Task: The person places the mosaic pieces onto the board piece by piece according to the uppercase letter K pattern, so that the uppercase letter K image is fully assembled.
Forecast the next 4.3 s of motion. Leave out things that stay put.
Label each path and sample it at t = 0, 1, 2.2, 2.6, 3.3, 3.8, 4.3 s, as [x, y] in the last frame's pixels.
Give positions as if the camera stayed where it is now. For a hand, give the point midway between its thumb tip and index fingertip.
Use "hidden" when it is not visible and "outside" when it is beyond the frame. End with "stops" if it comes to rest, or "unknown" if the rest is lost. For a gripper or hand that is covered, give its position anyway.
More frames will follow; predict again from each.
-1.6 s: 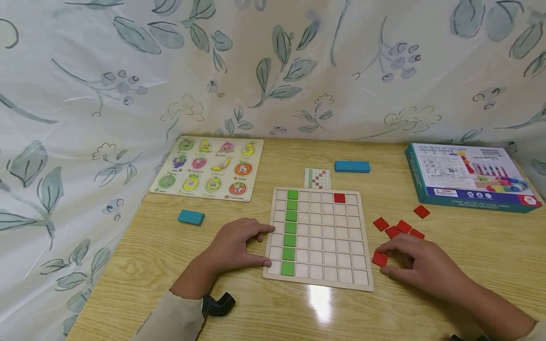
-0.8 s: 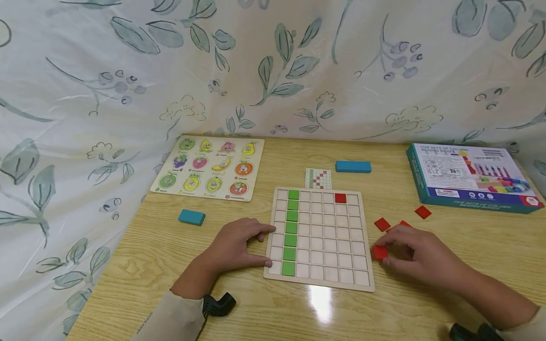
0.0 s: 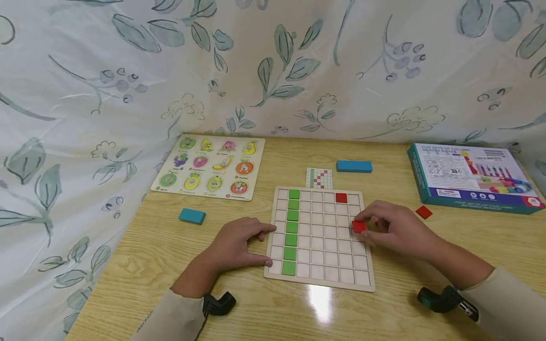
red square tile: [359, 226] [330, 206] stops
right hand: [361, 229] [333, 208] [339, 211] [354, 218] [398, 236] [418, 240] [420, 240]

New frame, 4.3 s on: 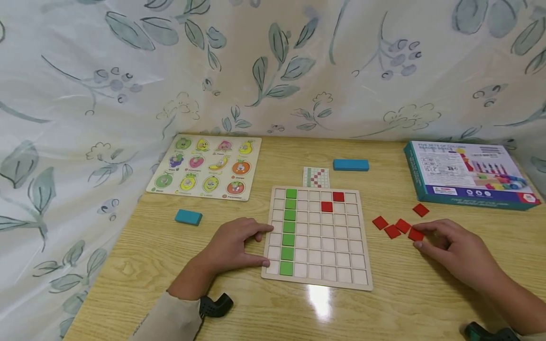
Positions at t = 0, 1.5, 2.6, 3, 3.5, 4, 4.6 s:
red square tile: [415, 235] [364, 222] [316, 217] stops
right hand: [418, 238] [365, 224] [317, 219] [315, 219] [319, 219] [338, 221] [381, 221]

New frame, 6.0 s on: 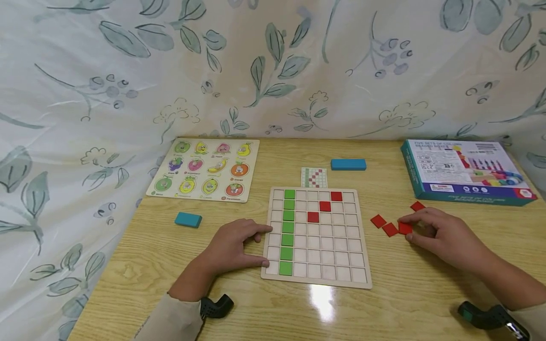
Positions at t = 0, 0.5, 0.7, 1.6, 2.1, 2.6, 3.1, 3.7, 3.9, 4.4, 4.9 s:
red square tile: [404, 227] [396, 226] [389, 225] [331, 224] [310, 229] [301, 228] stops
right hand: [407, 230] [398, 228] [390, 228] [332, 227] [309, 231] [300, 231] [300, 230] [324, 227] [332, 227] [362, 229] [384, 226]

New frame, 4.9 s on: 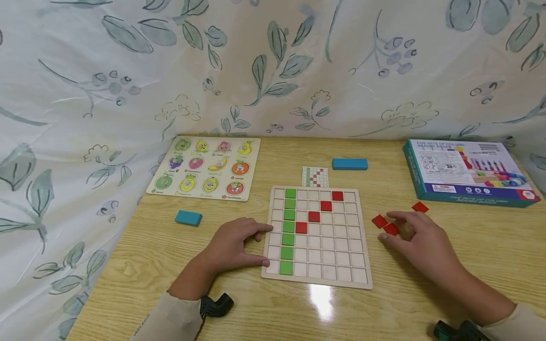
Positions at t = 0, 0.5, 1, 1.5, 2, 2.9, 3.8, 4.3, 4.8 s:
red square tile: [391, 229] [393, 229] [391, 228] [364, 231] [332, 236] [314, 241] stops
right hand: [386, 226] [393, 230] [390, 230] [364, 234] [331, 239] [314, 244] [357, 221] [378, 222] [382, 223]

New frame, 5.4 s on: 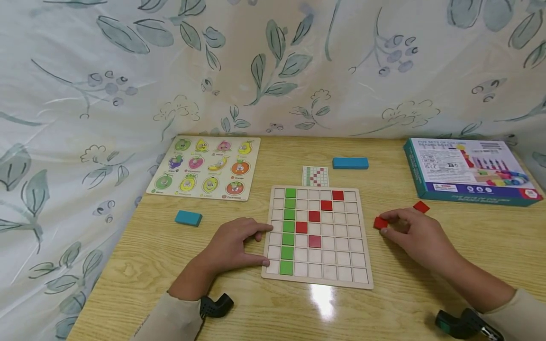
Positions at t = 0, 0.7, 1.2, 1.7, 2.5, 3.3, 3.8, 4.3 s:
red square tile: [381, 223] [354, 240] [332, 255] stops
right hand: [383, 226] [355, 243] [333, 260] [330, 262] [378, 226] [420, 211] [428, 210] [428, 211]

